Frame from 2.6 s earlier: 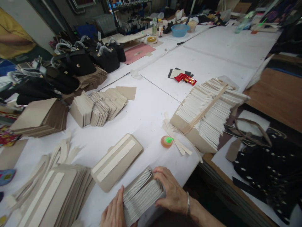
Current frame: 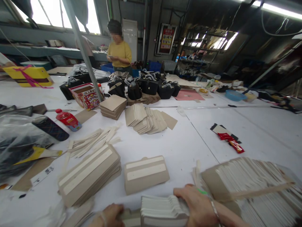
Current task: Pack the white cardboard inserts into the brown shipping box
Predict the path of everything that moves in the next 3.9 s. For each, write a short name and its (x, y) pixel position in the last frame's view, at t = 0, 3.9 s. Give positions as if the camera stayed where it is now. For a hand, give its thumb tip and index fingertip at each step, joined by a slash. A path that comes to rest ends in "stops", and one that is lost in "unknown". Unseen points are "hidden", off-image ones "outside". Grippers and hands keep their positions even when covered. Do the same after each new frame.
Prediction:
thick stack of white cardboard inserts: (160, 212) (157, 177)
left hand: outside/(122, 219) (143, 173)/(148, 177)
right hand: outside/(181, 210) (158, 161)/(161, 163)

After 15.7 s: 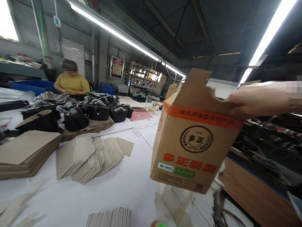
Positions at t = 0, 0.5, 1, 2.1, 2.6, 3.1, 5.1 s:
thick stack of white cardboard inserts: (111, 218) outside outside outside outside outside (109, 223)

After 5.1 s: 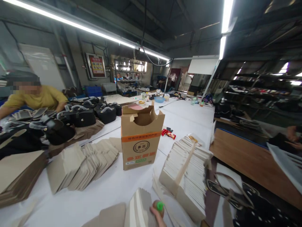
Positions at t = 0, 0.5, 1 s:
brown shipping box: (141, 139) (141, 139) (148, 142)

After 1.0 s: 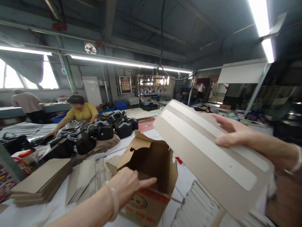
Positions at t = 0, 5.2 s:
left hand: (132, 186)/(156, 179) outside
right hand: (212, 136)/(197, 115) outside

